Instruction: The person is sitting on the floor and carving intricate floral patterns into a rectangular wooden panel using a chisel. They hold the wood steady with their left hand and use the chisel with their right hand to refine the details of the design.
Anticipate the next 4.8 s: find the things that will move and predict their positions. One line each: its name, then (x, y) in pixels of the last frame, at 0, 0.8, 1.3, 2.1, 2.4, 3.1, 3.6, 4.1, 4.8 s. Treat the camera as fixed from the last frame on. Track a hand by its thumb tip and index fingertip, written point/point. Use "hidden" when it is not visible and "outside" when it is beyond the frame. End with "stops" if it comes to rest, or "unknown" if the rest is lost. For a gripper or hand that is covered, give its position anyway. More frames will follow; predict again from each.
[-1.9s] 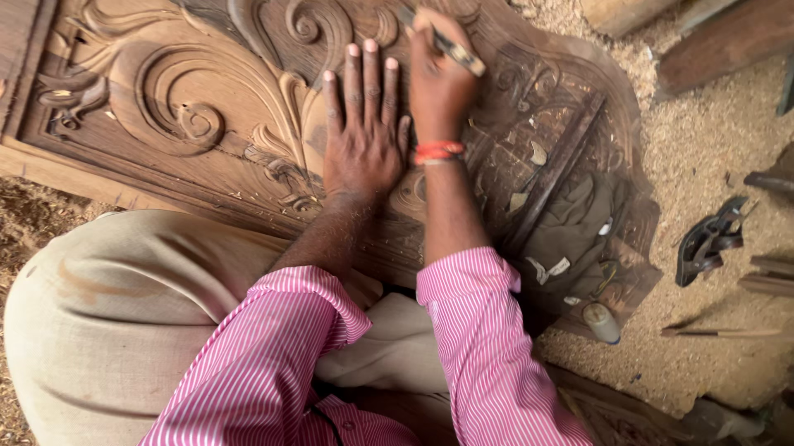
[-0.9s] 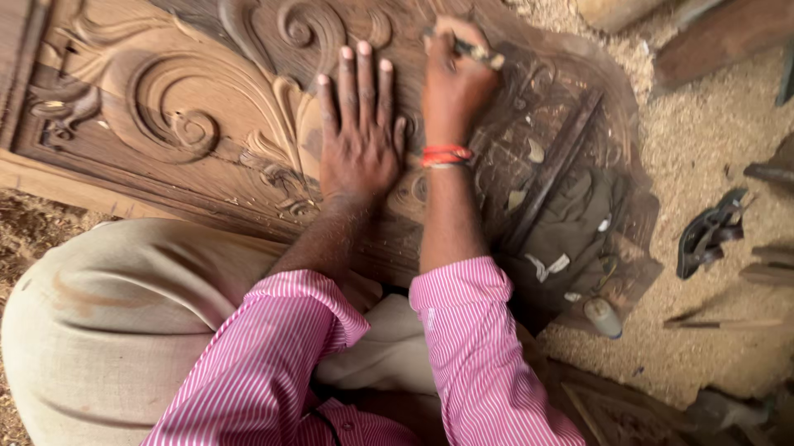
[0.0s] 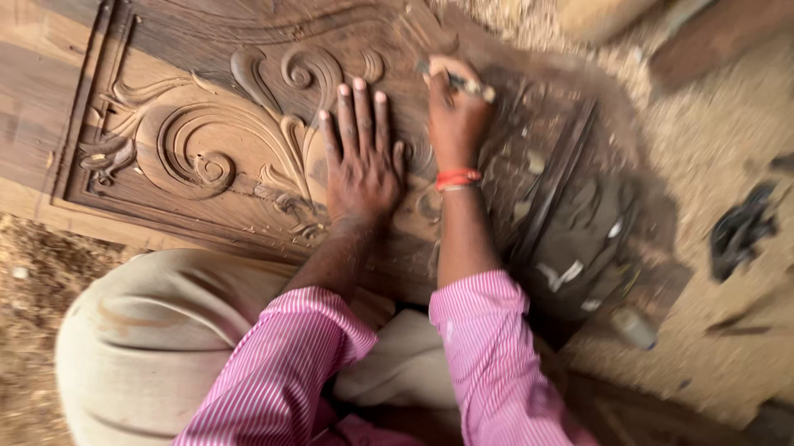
flat metal chisel blade: (455, 81) (481, 92) (493, 92) (502, 236) (496, 229) (465, 219) (427, 185) (415, 192) (432, 200)
left hand: (403, 140)/(377, 90) (399, 142)/(373, 90) (396, 144)/(368, 94) (417, 275)/(396, 213) (417, 293)/(407, 255) (237, 188)/(201, 117) (310, 253)/(324, 183) (305, 228)/(320, 159) (308, 228)/(328, 154)
right hand: (437, 66)/(434, 56) (464, 77)/(459, 70) (471, 76)/(467, 71) (502, 230)/(485, 229) (499, 225)/(478, 215) (451, 222)/(449, 221) (419, 185)/(427, 184) (411, 180)/(412, 179) (425, 198)/(425, 196)

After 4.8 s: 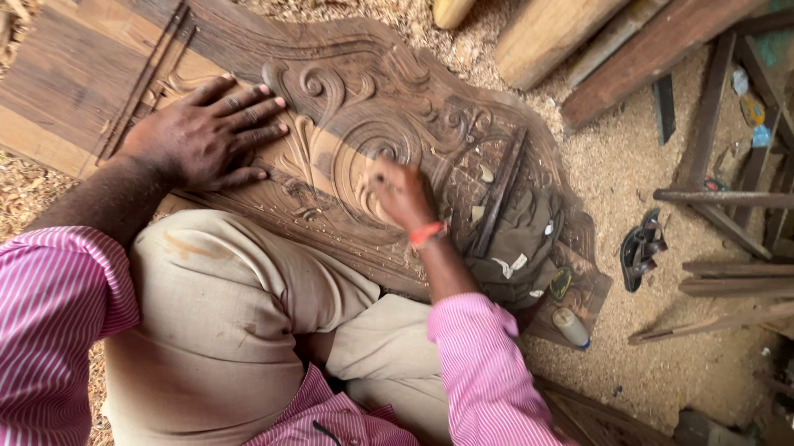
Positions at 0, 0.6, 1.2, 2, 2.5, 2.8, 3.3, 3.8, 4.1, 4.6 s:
flat metal chisel blade: (377, 181) (371, 184) (367, 205) (377, 173) (374, 196) (399, 194) (393, 215) (346, 196) (363, 240) (374, 239)
left hand: (267, 176)/(293, 118) (270, 172)/(298, 117) (268, 172)/(296, 117) (268, 171)/(294, 115) (265, 173)/(293, 117) (265, 172)/(292, 118) (271, 175)/(297, 117) (255, 183)/(299, 102) stops
right hand: (371, 179)/(372, 177) (375, 180)/(375, 165) (374, 196)/(365, 190) (376, 172)/(374, 160) (372, 189)/(366, 177) (384, 189)/(385, 181) (376, 210)/(380, 202) (348, 191)/(341, 184) (364, 228)/(346, 218) (376, 228)/(369, 235)

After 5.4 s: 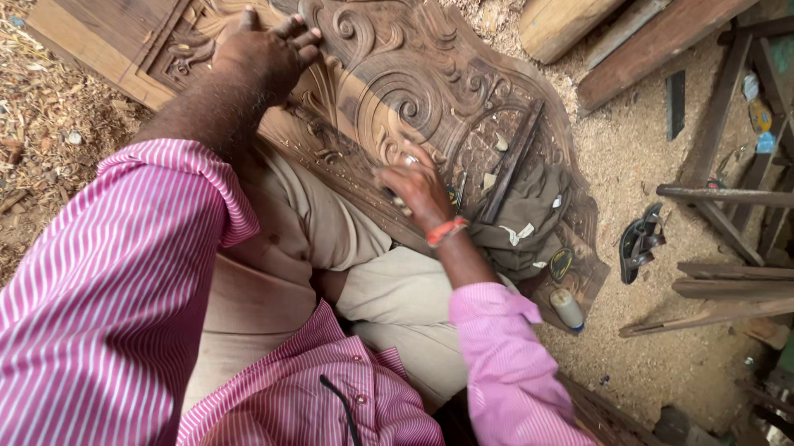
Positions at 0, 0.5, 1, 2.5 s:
flat metal chisel blade: (393, 197) (381, 207) (392, 219) (444, 152)
sanding disc piece with yellow and blue label: (453, 196) (453, 196) (453, 196) (389, 181)
left hand: (292, 110)/(321, 48) (285, 108)/(322, 44) (284, 104)/(324, 42) (363, 174)/(359, 176)
right hand: (390, 175)/(374, 175) (381, 190)/(368, 182) (393, 202)/(381, 203) (436, 168)/(441, 157)

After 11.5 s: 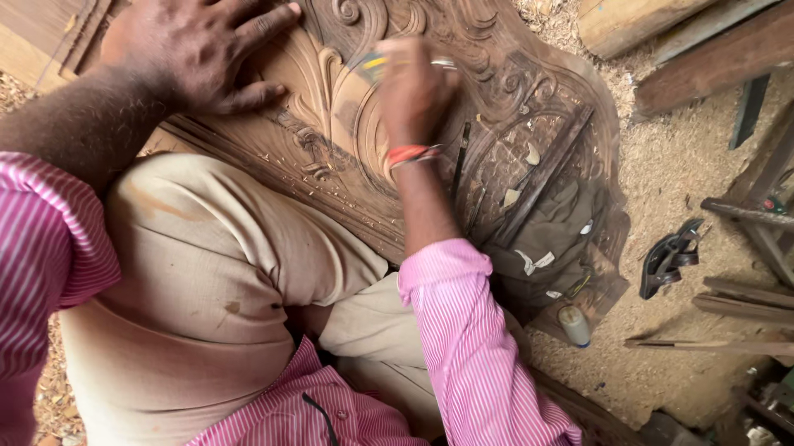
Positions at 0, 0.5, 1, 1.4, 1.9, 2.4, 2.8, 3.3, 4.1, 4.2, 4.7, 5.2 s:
sanding disc piece with yellow and blue label: (372, 66) (424, 51) (420, 235) (440, 254) (482, 323) (548, 210) (472, 162) (402, 135) (500, 192) (463, 170) (379, 141) outside
left hand: (282, 94)/(290, 4) (260, 81)/outside (207, 37)/outside (377, 222)/(386, 175) (84, 37)/outside (93, 144)/(113, 53) outside (290, 119)/(245, 92) (450, 309)/(434, 281) (428, 315)/(421, 285) (302, 128)/(245, 53) (286, 49)/outside
right hand: (395, 47)/(402, 47) (438, 25)/(446, 40) (434, 228)/(402, 222) (467, 254)/(439, 235) (499, 330)/(496, 312) (572, 222)/(554, 202) (479, 158)/(483, 144) (408, 142)/(389, 139) (505, 212)/(516, 175) (475, 184)/(480, 155) (389, 152)/(389, 124) outside

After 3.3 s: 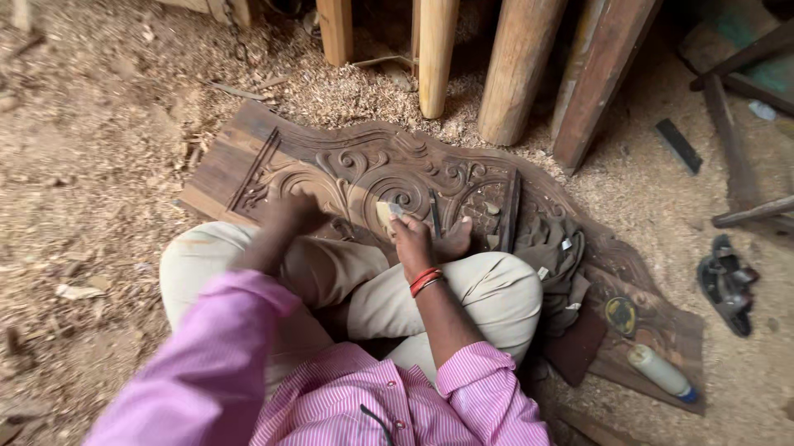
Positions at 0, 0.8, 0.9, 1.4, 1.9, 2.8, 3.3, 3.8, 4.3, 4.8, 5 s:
sanding disc piece with yellow and blue label: (388, 216) (441, 220) (430, 226) (376, 220) (323, 153) (303, 148) (309, 153) (318, 159) (343, 176) (377, 207) (351, 211)
left hand: (330, 217)/(314, 215) (404, 267)/(395, 258) (393, 275)/(388, 261) (336, 220)/(311, 195) (326, 188)/(305, 162) (319, 184)/(296, 163) (315, 183)/(296, 163) (314, 184)/(293, 164) (317, 185)/(296, 163) (335, 196)/(332, 185) (363, 211)/(371, 216)
right hand: (391, 217)/(384, 221) (448, 229)/(449, 210) (439, 230)/(439, 216) (382, 224)/(380, 212) (331, 159)/(326, 147) (309, 151)/(303, 140) (314, 151)/(312, 144) (319, 155)/(314, 148) (351, 187)/(343, 173) (382, 205)/(382, 200) (361, 213)/(359, 208)

